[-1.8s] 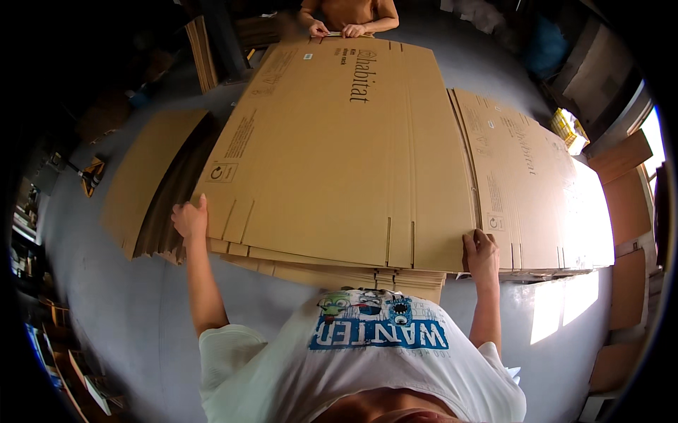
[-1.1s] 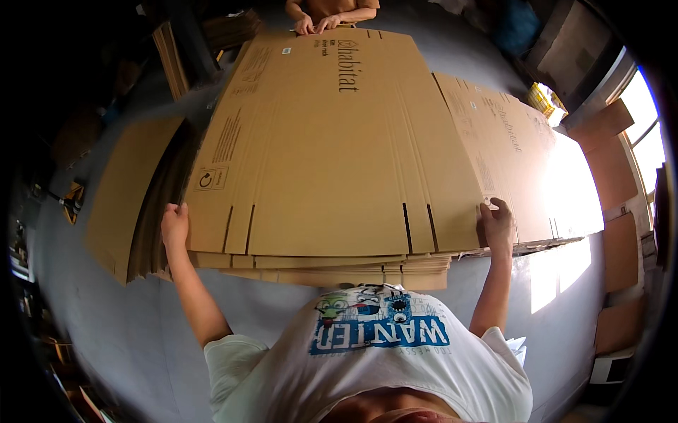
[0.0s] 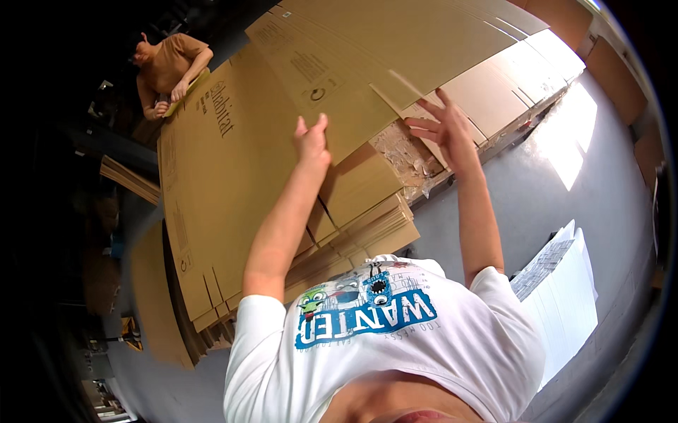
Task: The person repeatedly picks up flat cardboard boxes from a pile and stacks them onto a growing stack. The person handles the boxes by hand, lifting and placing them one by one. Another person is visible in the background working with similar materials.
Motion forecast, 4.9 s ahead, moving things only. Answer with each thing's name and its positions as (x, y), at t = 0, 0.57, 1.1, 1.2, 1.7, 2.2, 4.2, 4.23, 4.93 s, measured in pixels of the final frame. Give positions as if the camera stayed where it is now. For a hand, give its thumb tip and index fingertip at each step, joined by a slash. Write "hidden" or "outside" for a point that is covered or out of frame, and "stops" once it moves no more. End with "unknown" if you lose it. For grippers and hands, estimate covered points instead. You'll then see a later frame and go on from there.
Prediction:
flat brown cardboard box: (387, 42) (429, 66) (411, 63) (411, 63) (411, 63) (411, 63) hidden hidden hidden
flat brown cardboard box: (249, 180) (249, 180) (250, 174) (250, 174) (247, 178) (244, 178) (432, 66) (428, 61) (393, 68)
flat brown cardboard box: hidden hidden hidden hidden hidden hidden (260, 164) (256, 166) (227, 209)
left hand: (324, 115)/(306, 114) (324, 153)/(319, 139) (196, 279)/(185, 291) (195, 280)/(184, 290) (183, 283)/(181, 289) (184, 281)/(182, 289) (194, 284)/(182, 288) (195, 286)/(183, 290) (187, 287)/(186, 293)
right hand: (451, 100)/(434, 91) (454, 140)/(464, 141) (388, 157)/(398, 148) (377, 162)/(391, 149) (383, 148)/(405, 144) (375, 150)/(396, 146) (465, 128)/(478, 129) (455, 129)/(465, 129) (391, 119)/(398, 113)

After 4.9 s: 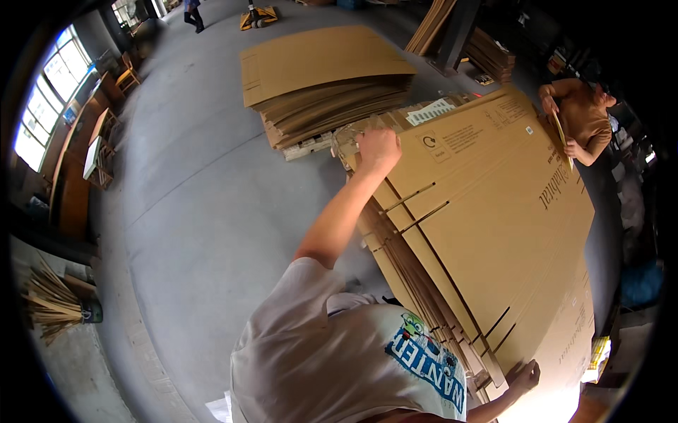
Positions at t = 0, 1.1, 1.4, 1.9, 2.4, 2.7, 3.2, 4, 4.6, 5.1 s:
flat brown cardboard box: (498, 222) (515, 225) (513, 224) (514, 223) (514, 225) (513, 222) (513, 225) (569, 322) (552, 360) (557, 351)
flat brown cardboard box: hidden hidden hidden hidden hidden hidden hidden (512, 231) (512, 231) (496, 224)
left hand: (397, 142)/(385, 135) (397, 134)/(383, 133) (397, 134)/(384, 134) (397, 135)/(384, 133) (397, 135)/(384, 134) (395, 134)/(382, 132) (395, 134)/(382, 134) (536, 271)/(531, 254) (529, 348)/(536, 342) (397, 155)/(385, 140)
right hand: (533, 360)/(534, 361) (516, 358)/(518, 360) (516, 359)/(518, 360) (517, 358)/(518, 360) (516, 360)/(517, 361) (515, 358)/(516, 360) (515, 359)/(516, 360) outside (497, 387)/(495, 387) (515, 376)/(511, 377)

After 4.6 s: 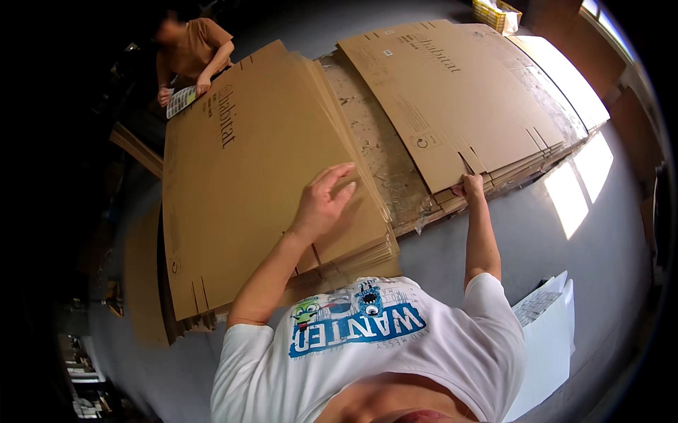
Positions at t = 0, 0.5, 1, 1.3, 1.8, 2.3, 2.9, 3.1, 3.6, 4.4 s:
flat brown cardboard box: (445, 93) (416, 97) (416, 97) (416, 97) (416, 97) (416, 97) (416, 97) hidden hidden hidden
flat brown cardboard box: (260, 180) (241, 194) (213, 213) (215, 212) (221, 206) (225, 201) (386, 83) (433, 88) (473, 145) (422, 109)
flat brown cardboard box: hidden hidden hidden hidden hidden hidden (249, 188) (249, 188) (249, 188) (268, 247)
left hand: (346, 186)/(346, 170) (181, 282)/(172, 286) (182, 277)/(170, 284) (182, 280)/(173, 283) (179, 280)/(171, 282) (172, 273)/(171, 276) (315, 145)/(315, 151) (385, 141)/(381, 140) (206, 250)/(194, 242) (176, 296)/(176, 299)
right hand: (460, 175)/(459, 178) (425, 173)/(430, 173) (372, 195)/(387, 195) (377, 186)/(399, 187) (381, 189)/(399, 191) (368, 177)/(366, 164) (479, 158)/(464, 155) (443, 156)/(445, 154) (464, 187)/(465, 197) (378, 182)/(395, 177)

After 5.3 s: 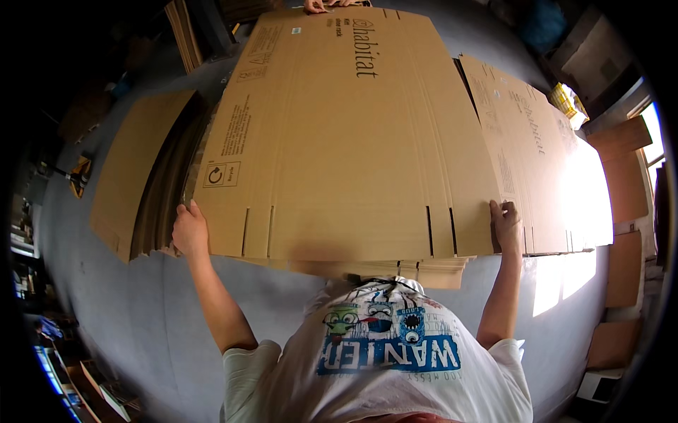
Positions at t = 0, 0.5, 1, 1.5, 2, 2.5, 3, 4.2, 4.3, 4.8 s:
flat brown cardboard box: (344, 127) (360, 131) (426, 132) (537, 156) (521, 164) (526, 163) stops
flat brown cardboard box: hidden hidden hidden (358, 131) (358, 131) (343, 128) (336, 129) (341, 140) (349, 138) (393, 141)
left hand: (193, 202)/(186, 211) (188, 196)/(189, 204) (245, 176)/(248, 179) (502, 177)/(495, 176) (367, 158)/(362, 143) (213, 198)/(192, 200) (194, 189)/(188, 195) (198, 187)/(191, 197) (196, 189)/(191, 199) (203, 186)/(207, 183)
right hand: (493, 202)/(500, 210) (508, 208)/(504, 201) (571, 207)/(563, 194) (535, 214)/(534, 212) (518, 242)/(517, 245) (484, 213)/(488, 215) (488, 204)/(497, 211) (484, 203)/(490, 212) (482, 202)/(488, 212) (514, 209)/(512, 198)

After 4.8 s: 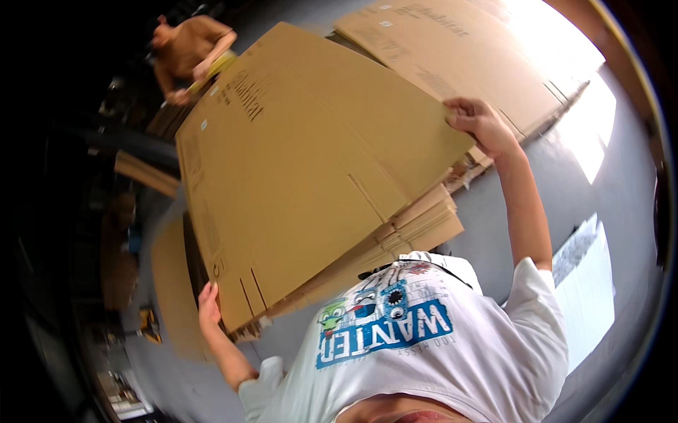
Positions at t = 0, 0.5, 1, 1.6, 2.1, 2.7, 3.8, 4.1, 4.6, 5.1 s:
flat brown cardboard box: (297, 159) (453, 48) (469, 65) (480, 113) (480, 113) (480, 113) (480, 113) hidden hidden hidden
flat brown cardboard box: hidden (339, 140) (339, 140) (291, 209) (267, 205) (230, 196) (425, 35) (462, 32) (459, 54) (466, 49)
flat brown cardboard box: hidden hidden hidden hidden hidden hidden (281, 161) (281, 161) (281, 161) (271, 171)
left hand: (213, 288)/(217, 283) (394, 101)/(382, 96) (315, 152)/(309, 141) (215, 300)/(208, 307) (201, 306)/(201, 309) (208, 299)/(208, 298) (330, 127)/(310, 122) (433, 103)/(421, 96) (218, 262)/(204, 258) (200, 305)/(196, 316)
right hand: (451, 116)/(444, 106) (505, 91)/(504, 99) (506, 130)/(507, 136) (414, 151)/(428, 147) (417, 148)/(432, 148) (419, 143)/(436, 136) (569, 92)/(546, 96) (489, 108)/(493, 111) (499, 133)/(502, 138) (498, 126)/(508, 129)

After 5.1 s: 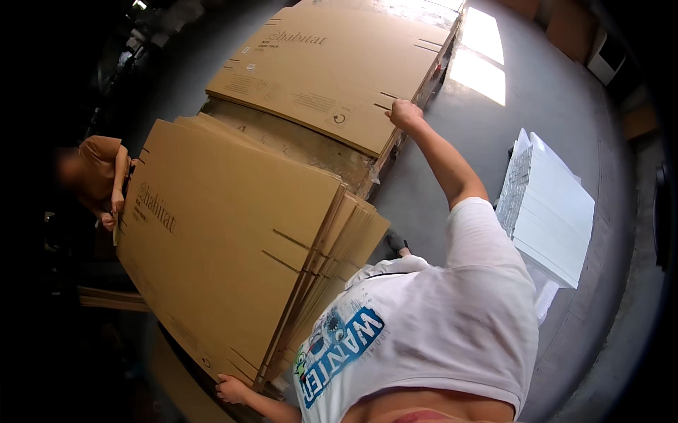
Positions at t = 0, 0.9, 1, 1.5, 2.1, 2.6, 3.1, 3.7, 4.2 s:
flat brown cardboard box: (334, 66) (289, 92) stops
flat brown cardboard box: (222, 238) (203, 265) (202, 265) (200, 273) (196, 273) (196, 275) (194, 277) (193, 276) (232, 113)
left hand: (218, 374)/(219, 386) (213, 374)/(217, 381) (212, 374)/(218, 379) (214, 375)/(221, 377) (213, 375)/(220, 378) (213, 375)/(220, 378) (213, 375)/(220, 379) (214, 375)/(221, 377) (219, 233)/(220, 232)
right hand: (386, 114)/(397, 112) (309, 161)/(313, 151) (311, 162)/(315, 153) (310, 161)/(316, 152) (312, 160)/(317, 150) (313, 160)/(318, 150) (313, 161)/(317, 151) (301, 162)/(304, 152) (401, 39)/(391, 48)

